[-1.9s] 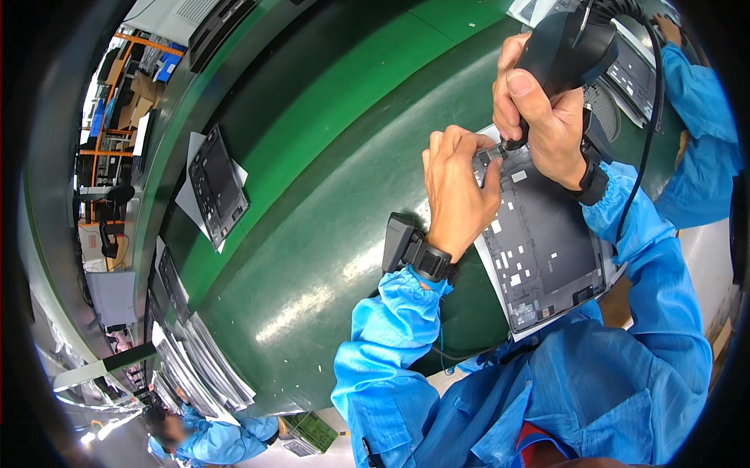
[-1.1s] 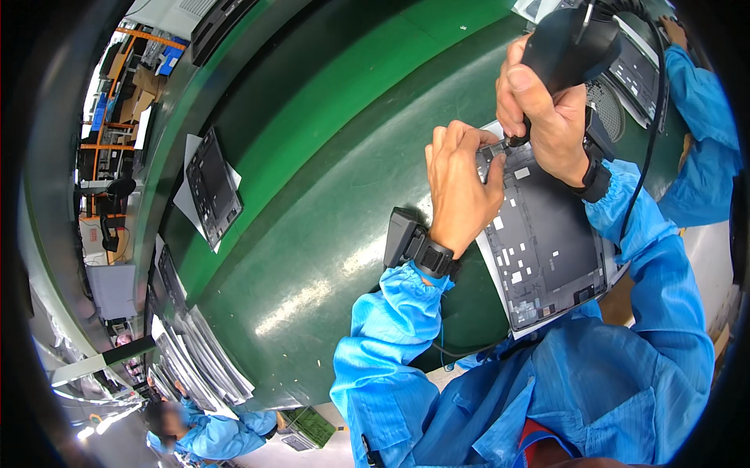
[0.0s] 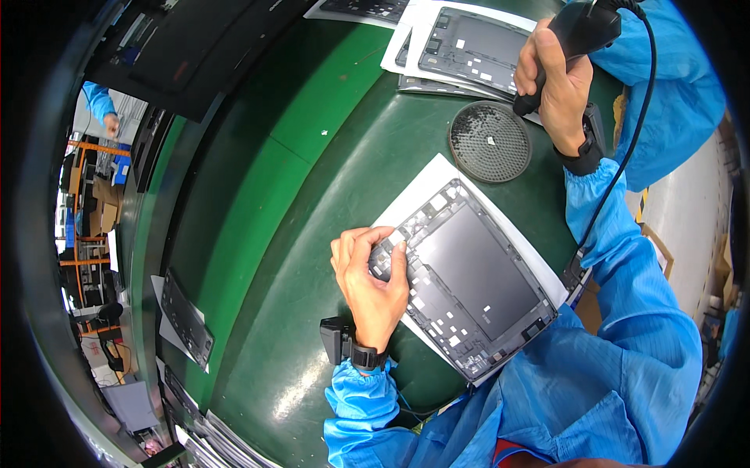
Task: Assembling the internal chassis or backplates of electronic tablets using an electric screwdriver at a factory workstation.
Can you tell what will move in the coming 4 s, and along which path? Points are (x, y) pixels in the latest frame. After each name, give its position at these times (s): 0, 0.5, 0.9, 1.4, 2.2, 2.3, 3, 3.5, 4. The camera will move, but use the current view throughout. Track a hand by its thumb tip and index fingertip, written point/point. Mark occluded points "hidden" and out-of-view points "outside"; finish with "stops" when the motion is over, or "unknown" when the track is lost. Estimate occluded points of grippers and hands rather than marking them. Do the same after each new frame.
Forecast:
black electric screwdriver: (571, 41) (571, 40) (540, 52) (412, 120) (405, 134) (405, 133) (408, 138) (412, 80) (523, 23)
gray tablet chassis: (465, 280) (466, 281) (467, 282) (467, 301) (467, 302) (466, 302) (467, 303) (465, 293) (420, 277)
white paper sheet: (427, 183) (427, 183) (427, 183) (427, 183) (427, 183) (427, 183) (427, 183) (427, 183) (368, 281)
right hand: (545, 33)/(529, 38) (541, 34)/(528, 43) (471, 67)/(446, 70) (323, 209)/(326, 199) (313, 228)/(327, 232) (311, 229)/(328, 234) (313, 235)/(329, 239) (353, 174)/(327, 133) (456, 231)/(452, 200)

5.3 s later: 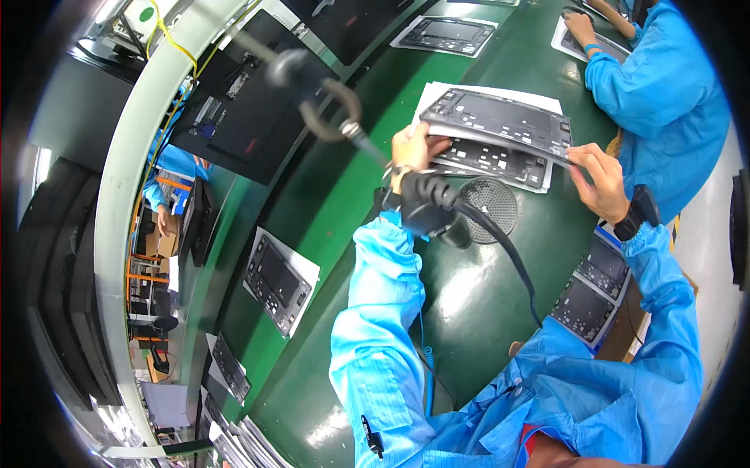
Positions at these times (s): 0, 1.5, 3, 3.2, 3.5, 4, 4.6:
black electric screwdriver: (436, 211) (510, 95) (544, 102) (537, 87) (461, 160) (460, 158) (458, 167)
gray tablet chassis: (498, 122) (430, 331) (455, 304) (450, 307) (443, 322) stops
white paper sheet: (498, 96) (504, 287) (426, 237) stops
left hand: (437, 121)/(439, 124) (417, 331)/(407, 312) (418, 277)/(411, 268) (419, 276)/(411, 268) (422, 272)/(412, 264) stops
right hand: (573, 167)/(574, 158) (467, 123)/(464, 116) (494, 118)/(491, 128) (479, 125)/(470, 122) (376, 231)/(380, 222) (373, 229)/(383, 236) (369, 243)/(377, 239)

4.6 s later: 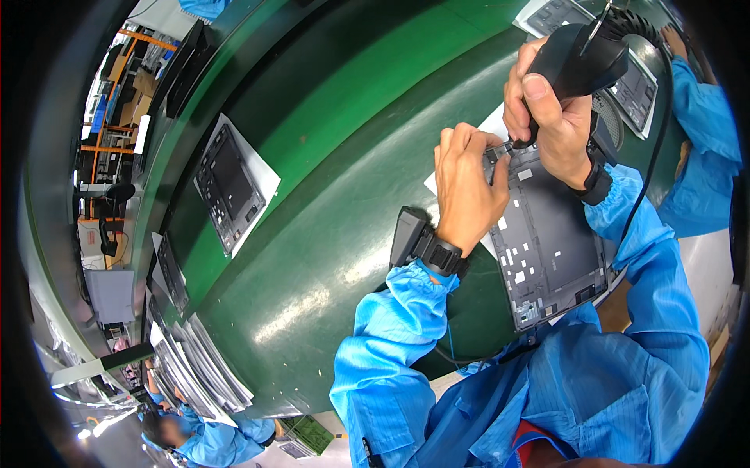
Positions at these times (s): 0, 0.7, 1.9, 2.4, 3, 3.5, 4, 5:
black electric screwdriver: (572, 68) (569, 62) (678, 81) (674, 81) (628, 51) (554, 53) (552, 55) (542, 61)
gray tablet chassis: (548, 234) (545, 236) (562, 211) (560, 209) (560, 223) (542, 240) (541, 241) (537, 244)
right hand: (518, 74)/(513, 79) (518, 70)/(522, 85) (659, 61)/(649, 67) (656, 65)/(645, 68) (596, 35)/(574, 29) (501, 63)/(490, 65) (497, 68)/(487, 69) (487, 79)/(484, 84)

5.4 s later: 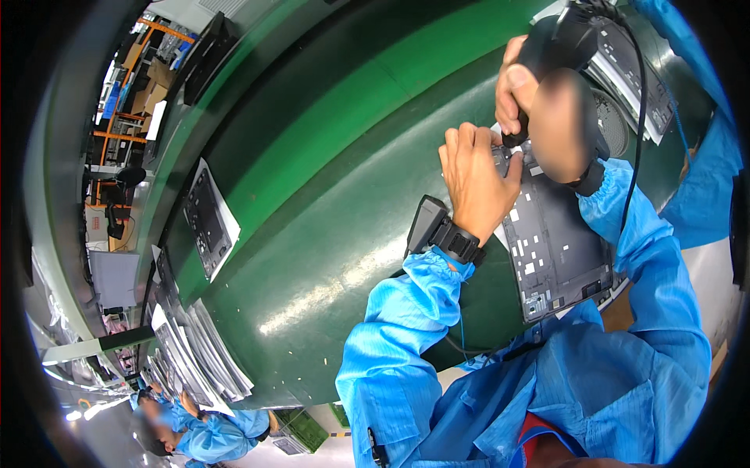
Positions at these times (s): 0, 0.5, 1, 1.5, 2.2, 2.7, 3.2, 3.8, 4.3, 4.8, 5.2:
black electric screwdriver: (555, 49) (623, 29) (623, 29) (623, 29) (623, 29) (623, 29) (623, 29) (642, 50) (665, 63) (663, 67) (661, 69)
gray tablet chassis: (554, 229) (569, 233) (568, 220) (523, 203) (318, 74) (293, 125) stops
gray tablet chassis: (633, 76) (633, 76) (633, 76) (633, 76) (646, 83) (626, 58) (405, 0) (534, 240) (551, 240) (552, 232) (552, 233)
white paper sheet: (502, 236) (502, 236) (509, 114) (441, 105) (298, 49) (324, 108) stops
white paper sheet: hidden (570, 20) (570, 20) (570, 20) (570, 24) (594, 82) (316, 2) (438, 177) stops
left hand: (514, 157)/(498, 141) (497, 159)/(490, 151) (445, 151)/(435, 148) (461, 179)/(439, 148) (350, 61)/(359, 55) (581, 42)/(580, 36) (400, 12)/(400, 11) (488, 257)/(482, 238) (526, 176)/(521, 150) (511, 174)/(509, 161) (511, 176)/(509, 163)
right hand: (515, 63)/(509, 67) (615, 177)/(621, 169) (589, 187)/(597, 175) (592, 174)/(597, 161) (669, 142)/(674, 130) (652, 142)/(658, 130) (633, 176)/(646, 114) (636, 56)/(624, 33) (653, 60)/(643, 48) unknown

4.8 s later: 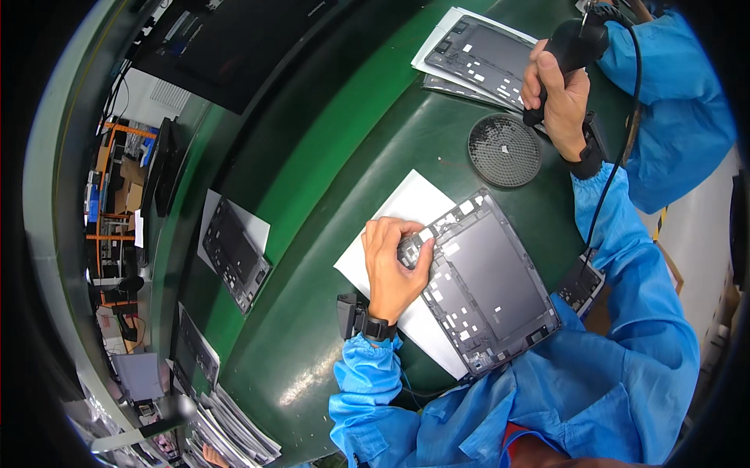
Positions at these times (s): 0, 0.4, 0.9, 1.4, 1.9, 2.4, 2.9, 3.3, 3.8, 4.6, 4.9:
black electric screwdriver: (567, 49) (570, 52) (569, 57) (562, 95) (484, 124) (483, 127) (483, 131) (480, 132) (495, 118) (593, 66) (594, 64)

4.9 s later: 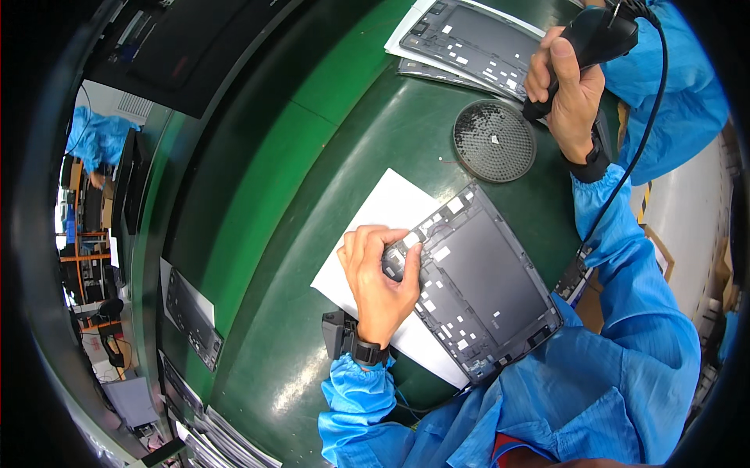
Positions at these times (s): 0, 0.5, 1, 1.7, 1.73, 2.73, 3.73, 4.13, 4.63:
black electric screwdriver: (588, 47) (525, 75) (447, 117) (443, 118) (444, 118) (418, 115) (512, 18) stops
gray tablet chassis: (476, 281) (486, 276) (491, 286) (493, 286) (493, 286) (490, 280) (407, 238) (367, 265) (249, 215)
white paper sheet: (386, 205) (386, 205) (386, 205) (386, 205) (386, 205) (386, 205) (300, 234) (264, 231) (275, 186)
left hand: (413, 248)/(403, 237) (419, 241)/(401, 235) (421, 240)/(397, 235) (418, 240)/(397, 234) (419, 240)/(397, 234) (419, 236)/(394, 230) (324, 274)/(310, 265) (312, 268)/(306, 258) (212, 189)/(196, 194)
right hand: (560, 44)/(540, 42) (438, 138)/(412, 141) (350, 224)/(347, 206) (341, 227)/(347, 211) (342, 227)/(348, 212) (337, 212)/(336, 198) (423, 202)/(433, 186) (409, 228)/(419, 208) (543, 68)/(543, 53)

